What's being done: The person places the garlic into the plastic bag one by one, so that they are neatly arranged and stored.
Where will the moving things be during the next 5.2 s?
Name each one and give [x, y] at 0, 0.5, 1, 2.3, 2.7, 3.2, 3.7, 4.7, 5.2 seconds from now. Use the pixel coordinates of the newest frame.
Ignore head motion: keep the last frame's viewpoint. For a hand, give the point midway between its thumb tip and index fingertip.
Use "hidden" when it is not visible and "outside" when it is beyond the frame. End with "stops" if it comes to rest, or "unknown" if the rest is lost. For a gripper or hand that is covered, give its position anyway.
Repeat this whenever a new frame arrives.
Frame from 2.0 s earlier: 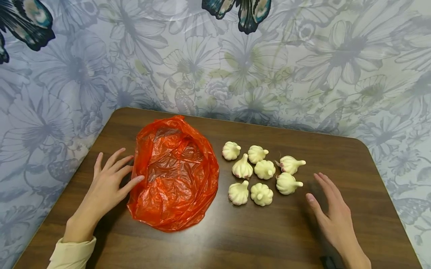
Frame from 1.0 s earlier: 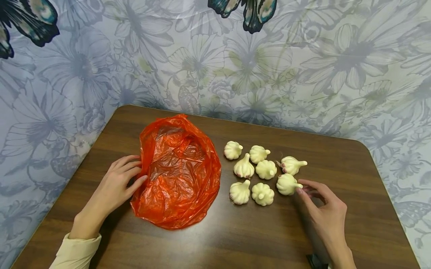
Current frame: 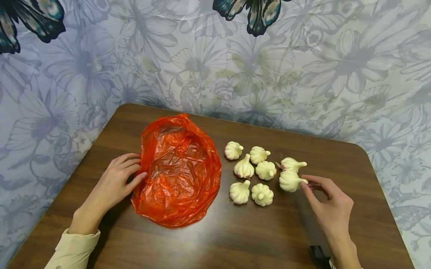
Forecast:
white garlic bulb: [290, 182] [283, 166] [266, 158] [199, 146] [185, 146] [174, 147] [166, 151] [161, 153] [162, 152]
right hand: [305, 181] [298, 162] [278, 153] [205, 138] [187, 137] [174, 138] [164, 141] [161, 146] [162, 142]

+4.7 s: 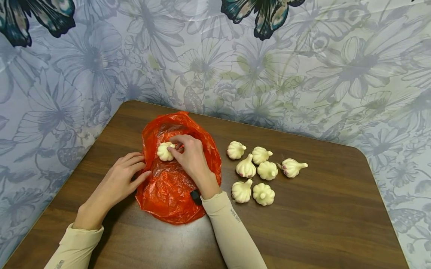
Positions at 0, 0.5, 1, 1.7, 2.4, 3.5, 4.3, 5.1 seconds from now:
right hand: [167, 145] [168, 141] [168, 140] [181, 142] [196, 145] [248, 160] [279, 167] [303, 164]

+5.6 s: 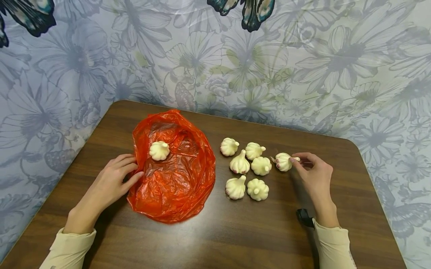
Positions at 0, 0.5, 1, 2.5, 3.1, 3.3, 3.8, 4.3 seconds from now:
purple-streaked garlic bulb: [284, 162] [287, 158] [289, 157] [265, 137] [238, 132] [230, 129] [218, 131] [194, 135]
right hand: [294, 157] [300, 154] [303, 153] [279, 133] [252, 126] [243, 123] [229, 123] [203, 127]

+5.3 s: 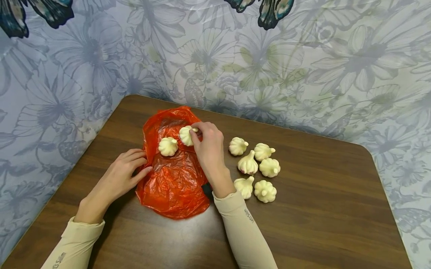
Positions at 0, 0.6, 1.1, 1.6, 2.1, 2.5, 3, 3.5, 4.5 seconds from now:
right hand: [190, 128] [186, 134] [187, 129] [190, 127] [197, 131] [203, 132] [204, 133] [213, 136] [235, 151]

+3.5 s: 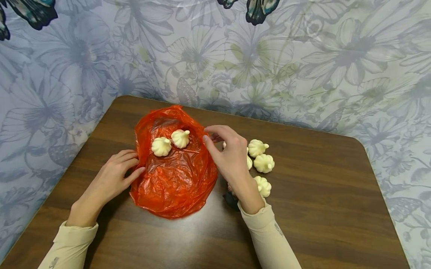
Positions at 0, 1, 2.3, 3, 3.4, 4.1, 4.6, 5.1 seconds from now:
white garlic bulb: [263, 186] [263, 186] [263, 186] [263, 186] [261, 188] [263, 188] [266, 186] [268, 176]
right hand: [203, 134] [227, 149] [265, 170] [260, 191] [258, 189] [257, 185] [264, 182] [271, 172]

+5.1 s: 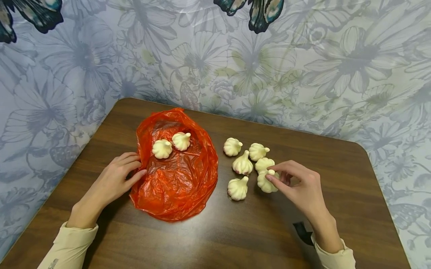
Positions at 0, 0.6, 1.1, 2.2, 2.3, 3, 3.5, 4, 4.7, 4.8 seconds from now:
white garlic bulb: [268, 181] [256, 173] [239, 163] [198, 148] [197, 147] [194, 154] [190, 159] stops
right hand: [270, 177] [261, 167] [242, 158] [199, 141] [197, 141] [193, 148] [188, 153] [188, 154] [189, 155] [188, 157]

